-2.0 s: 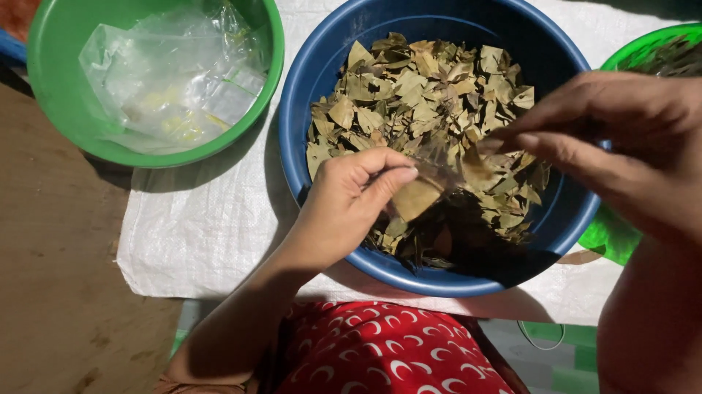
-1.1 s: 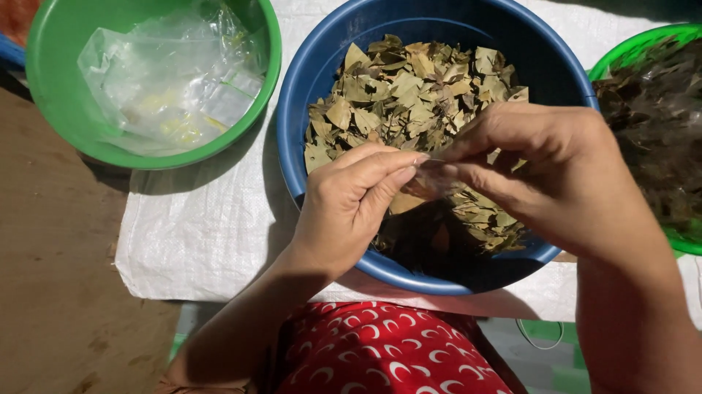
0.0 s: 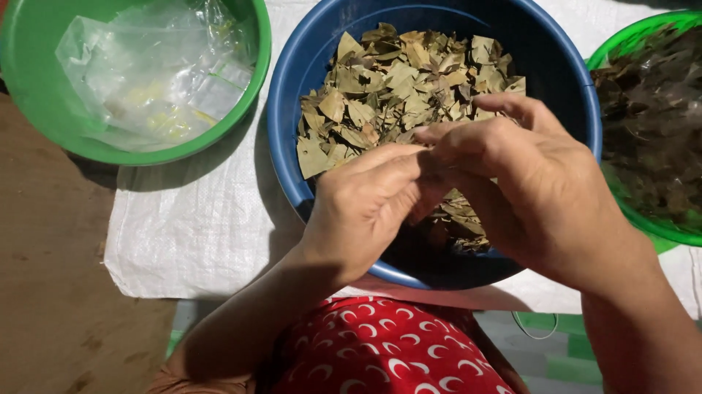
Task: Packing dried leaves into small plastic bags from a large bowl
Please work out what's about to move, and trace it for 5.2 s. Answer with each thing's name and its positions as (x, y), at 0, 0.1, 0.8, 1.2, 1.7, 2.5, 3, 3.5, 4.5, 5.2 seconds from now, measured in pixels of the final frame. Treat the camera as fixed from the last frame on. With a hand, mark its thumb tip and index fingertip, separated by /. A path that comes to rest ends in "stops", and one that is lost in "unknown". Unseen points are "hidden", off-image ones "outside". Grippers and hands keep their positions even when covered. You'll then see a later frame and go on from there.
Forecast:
small clear plastic bag: (430, 192) (426, 191) (409, 197) (408, 188) (418, 189) (406, 172) (409, 174) (412, 173) (423, 193) (418, 188)
pinch of dried leaves: hidden hidden hidden (470, 220) (454, 161) (492, 115) (429, 114) (433, 150) (451, 173) hidden
left hand: (431, 184)/(445, 159) (426, 176)/(442, 149) (389, 193)/(411, 164) (404, 202)/(406, 154) (409, 200)/(402, 133) (398, 175)/(394, 156) (403, 175)/(396, 166) (399, 169)/(400, 150) (419, 189)/(413, 169) (420, 169)/(422, 161)
right hand: (445, 173)/(440, 155) (445, 167)/(440, 170) (505, 239)/(497, 226) (502, 247)/(485, 228) (484, 170)/(487, 139) (521, 117)/(538, 52) (450, 125)/(462, 80) (461, 167)/(451, 147) (477, 177)/(508, 101) (417, 206)/(426, 181)

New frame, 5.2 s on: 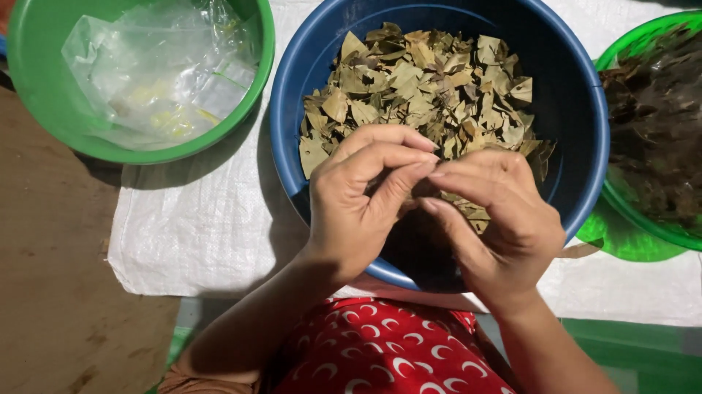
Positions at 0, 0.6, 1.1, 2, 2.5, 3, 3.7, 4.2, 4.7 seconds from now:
small clear plastic bag: (426, 188) (458, 209) (435, 206) (452, 226) (667, 229) hidden hidden hidden hidden
left hand: (428, 169)/(430, 161) (448, 208)/(450, 202) (439, 229)/(439, 180) (419, 226)/(442, 226) (405, 218)/(398, 220) (413, 226)/(407, 219) (416, 230)/(411, 225) (397, 241)/(392, 223) (160, 78)/(149, 64)
right hand: (423, 206)/(433, 182) (422, 243)/(410, 222) (454, 219)/(435, 210) (455, 247)/(454, 207) (678, 244)/(690, 249) (676, 200)/(667, 187) (584, 270)/(586, 243) (626, 229)/(642, 209) (483, 196)/(475, 175)

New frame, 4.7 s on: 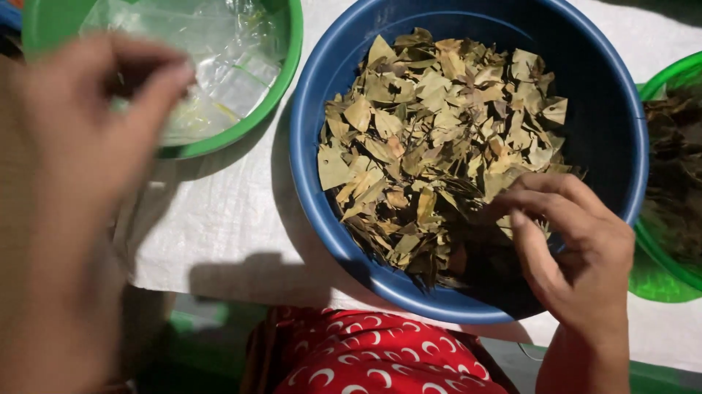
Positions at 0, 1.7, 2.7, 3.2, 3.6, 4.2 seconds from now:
small clear plastic bag: hidden hidden hidden (440, 170) (458, 178) (456, 194)
right hand: (512, 222)/(505, 199) (479, 212)/(481, 195) (497, 204)/(497, 184) (542, 175)/(530, 150) (542, 162)/(549, 151) (529, 175)/(541, 144)

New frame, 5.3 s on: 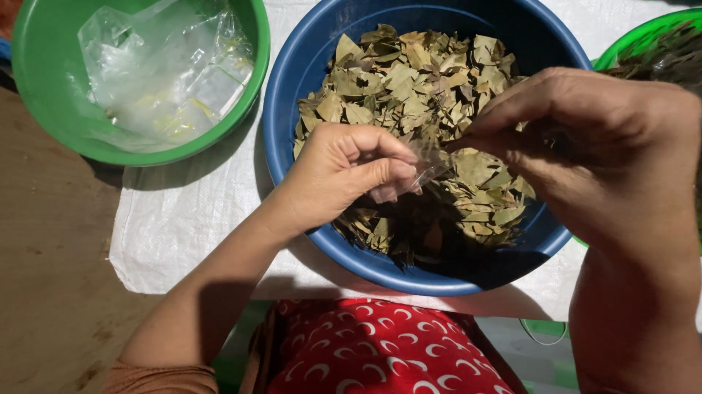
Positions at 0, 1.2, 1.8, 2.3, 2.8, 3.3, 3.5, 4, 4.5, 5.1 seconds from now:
small clear plastic bag: (426, 166) (430, 184) (414, 204) (448, 229) (428, 196) (407, 167) (411, 167) (422, 184) (420, 168) (407, 183)
pinch of dried leaves: (458, 144) hidden hidden hidden hidden hidden (474, 144) (487, 130) (471, 117) (441, 161)
left hand: (408, 170)/(416, 164) (411, 180)/(414, 149) (422, 204)/(430, 138) (431, 220)/(459, 215) (420, 188)/(431, 117) (380, 182)/(388, 108) (385, 172)/(385, 100) (409, 178)/(412, 101) (399, 164)/(407, 95) (398, 171)/(410, 101)
right hand: (491, 155)/(488, 128) (459, 177)/(455, 111) (425, 203)/(461, 209) (450, 213)/(475, 209) (443, 193)/(440, 183) (455, 165)/(444, 154) (495, 145)/(499, 129) (489, 145)/(500, 78) (484, 130)/(498, 112) (446, 175)/(451, 163)

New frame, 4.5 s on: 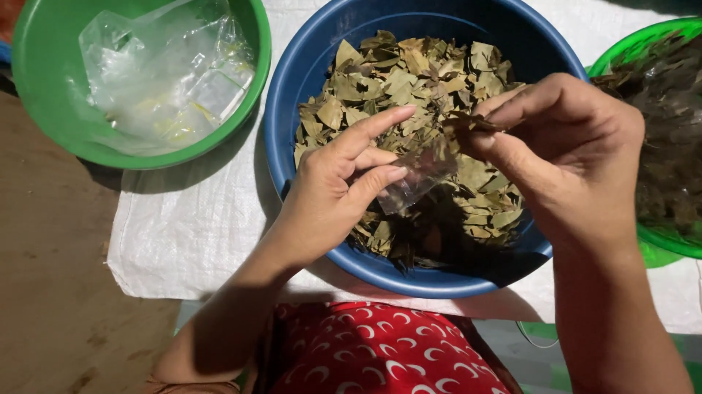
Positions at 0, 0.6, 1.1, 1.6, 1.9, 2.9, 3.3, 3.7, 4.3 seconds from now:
small clear plastic bag: (419, 177) (407, 192) (422, 176) (433, 190) (428, 189) (420, 172) (432, 175) (432, 181) (431, 200)
pinch of dried leaves: (469, 127) (440, 170) (447, 181) (455, 200) (442, 183) hidden hidden hidden hidden
left hand: (398, 173)/(407, 106) (398, 180)/(410, 112) (406, 191)/(389, 91) (414, 200)/(415, 96) (412, 210)/(422, 106) (414, 188)/(401, 194) (437, 185)/(427, 193) (441, 202)/(438, 199) (420, 186)/(423, 186)
right hand: (482, 140)/(496, 123) (444, 183)/(449, 172) (456, 191)/(456, 104) (450, 211)/(455, 201) (432, 207)/(480, 215) (441, 188)/(452, 185) (440, 184)/(448, 171) (419, 183)/(434, 175) (444, 201)/(471, 185)

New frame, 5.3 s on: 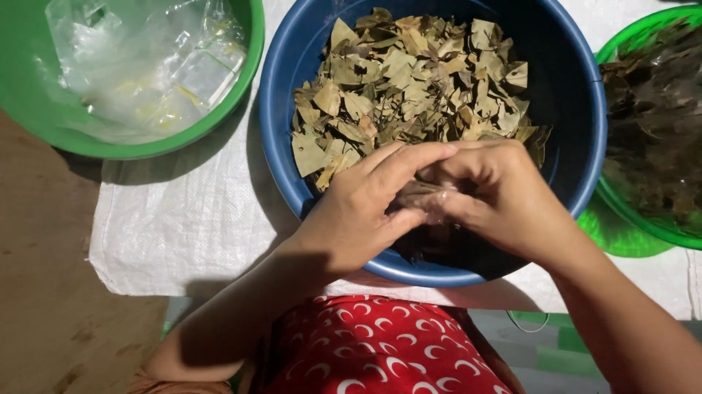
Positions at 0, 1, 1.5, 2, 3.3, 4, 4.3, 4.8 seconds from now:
small clear plastic bag: (428, 200) (421, 210) (417, 215) (385, 127) (387, 104) (380, 102) (386, 103) (379, 116)
dried olive-green leaf: hidden hidden hidden hidden (459, 51) (415, 83) (397, 86) (382, 104)
left hand: (424, 215)/(451, 147) (442, 252)/(477, 201) (413, 207)/(427, 145) (366, 144)/(359, 59) (374, 107)/(385, 85) (370, 92)/(377, 75) (371, 89)/(382, 67) (398, 109)/outside
right hand: (429, 205)/(446, 209) (444, 241)/(447, 233) (432, 218)/(446, 211) (411, 73)/(398, 37) (468, 65)/(470, 48) (429, 97)/(425, 87) (420, 91)/(406, 92) (407, 105)/(424, 90)

